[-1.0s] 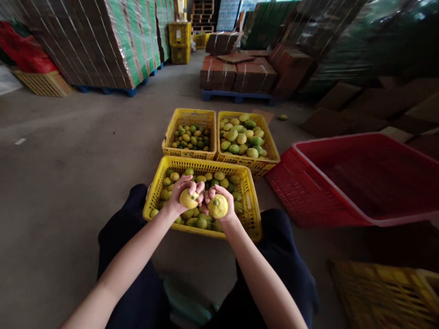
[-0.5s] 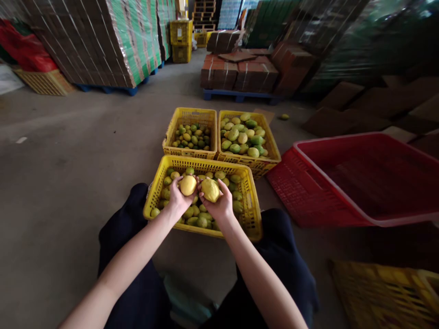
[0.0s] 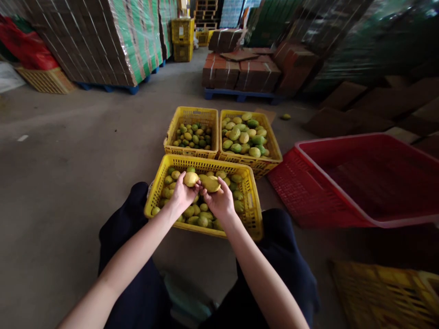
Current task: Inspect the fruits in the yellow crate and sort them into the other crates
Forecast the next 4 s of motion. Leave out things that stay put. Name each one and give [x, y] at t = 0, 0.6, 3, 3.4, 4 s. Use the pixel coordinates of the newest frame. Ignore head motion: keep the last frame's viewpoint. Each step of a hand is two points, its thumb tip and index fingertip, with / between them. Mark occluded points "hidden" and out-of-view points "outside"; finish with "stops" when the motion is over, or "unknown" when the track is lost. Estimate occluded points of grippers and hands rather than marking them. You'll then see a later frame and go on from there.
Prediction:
large yellow lemon: [211, 184] [212, 182] [199, 181] [207, 179] [208, 185]
right hand: [214, 177]/[208, 176] [218, 173]/[206, 175] [196, 185]/[195, 176] [214, 177]/[206, 177] [215, 177]/[204, 180]

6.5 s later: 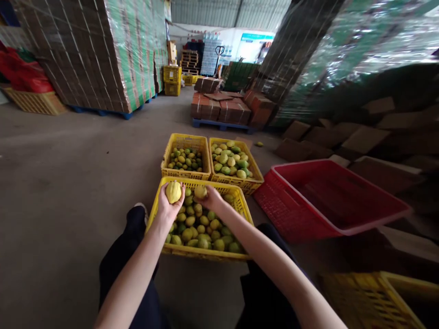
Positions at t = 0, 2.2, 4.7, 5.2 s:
large yellow lemon: [200, 192] hidden [227, 209] [215, 208]
green lemon: hidden hidden [192, 220] [196, 200]
right hand: [205, 181]/[206, 184] [216, 235]/[213, 235] [228, 201]/[229, 200] [209, 209]/[210, 203]

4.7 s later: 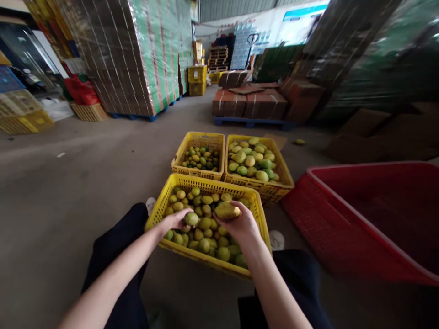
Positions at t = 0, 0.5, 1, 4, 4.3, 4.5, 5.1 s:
large yellow lemon: [226, 211] [208, 206] [201, 208] [224, 181] [217, 179] [221, 181] [217, 178]
green lemon: [191, 218] [189, 196] [183, 188] [201, 183] [204, 177] [200, 180] [195, 176]
left hand: [194, 211]/[200, 218] [188, 184]/[190, 191] [179, 173]/[196, 181] [199, 176]/[207, 174] [199, 167]/[206, 171] [196, 174]/[206, 170] [192, 165]/[198, 165]
right hand: [228, 202]/[230, 201] [198, 206]/[205, 202] [191, 202]/[200, 199] [228, 165]/[221, 172] [218, 168]/[216, 172] [223, 169]/[218, 172] [216, 170]/[217, 171]

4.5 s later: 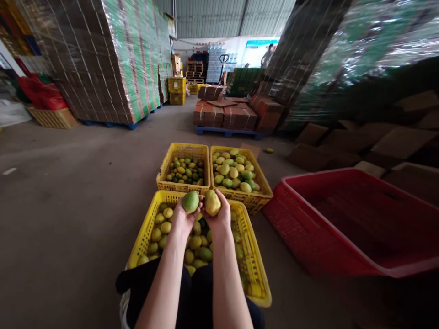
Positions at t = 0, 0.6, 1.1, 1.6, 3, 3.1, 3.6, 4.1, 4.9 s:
large yellow lemon: [213, 203] [208, 200] [212, 195] [211, 196] [212, 198] [208, 195] [207, 192] [209, 191] [206, 199]
green lemon: [190, 202] [186, 200] [188, 192] [191, 193] [182, 200] [182, 198] [186, 192] [185, 194] [176, 203]
left hand: [186, 196]/[196, 191] [181, 187]/[189, 188] [182, 191]/[190, 183] [179, 188]/[197, 185] [179, 195]/[184, 190] [177, 195]/[181, 185] [179, 190]/[184, 181] [177, 190]/[185, 182] [175, 198]/[185, 190]

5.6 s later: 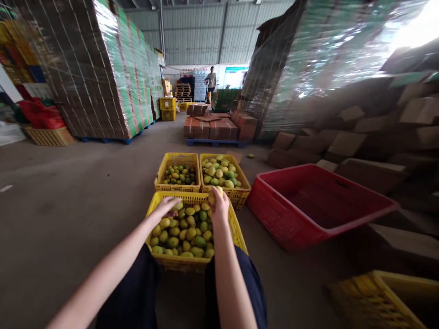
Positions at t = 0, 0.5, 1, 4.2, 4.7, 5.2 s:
large yellow lemon: [213, 196] [199, 247] [198, 246] [182, 196] [219, 199] [225, 196]
left hand: [181, 199]/[178, 203] [185, 219]/[179, 221] [178, 235]/[175, 236] [179, 251]/[177, 254] unknown
right hand: [208, 189]/[212, 192] [196, 233]/[196, 240] [197, 234]/[198, 239] [177, 196]/[181, 198] [213, 192]/[213, 197] [222, 188]/[219, 192]

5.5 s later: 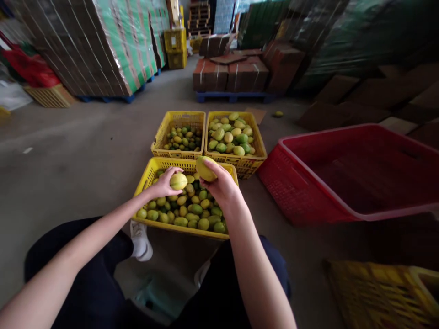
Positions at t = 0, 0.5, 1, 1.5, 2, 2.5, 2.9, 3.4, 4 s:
large yellow lemon: [206, 169] [192, 172] [202, 166] [193, 161] [184, 159] [190, 155] [185, 153] [183, 150] [191, 160]
green-striped yellow lemon: [178, 182] [173, 171] [180, 159] [172, 147] [169, 147] [173, 158] [166, 151] [163, 148] [163, 153]
left hand: [181, 191]/[181, 174] [185, 179]/[176, 160] [175, 147]/[183, 153] [166, 143]/[177, 140] [160, 135]/[173, 148] [181, 166]/[179, 151] [177, 157]/[170, 144] [174, 155]/[162, 135] [156, 145]/[166, 143]
right hand: [202, 158]/[203, 162] [188, 161]/[190, 165] [204, 154]/[201, 158] [198, 153]/[194, 155] [188, 147]/[183, 151] [194, 146]/[191, 150] [184, 150]/[190, 146] [176, 158]/[190, 143] [196, 146]/[194, 151]

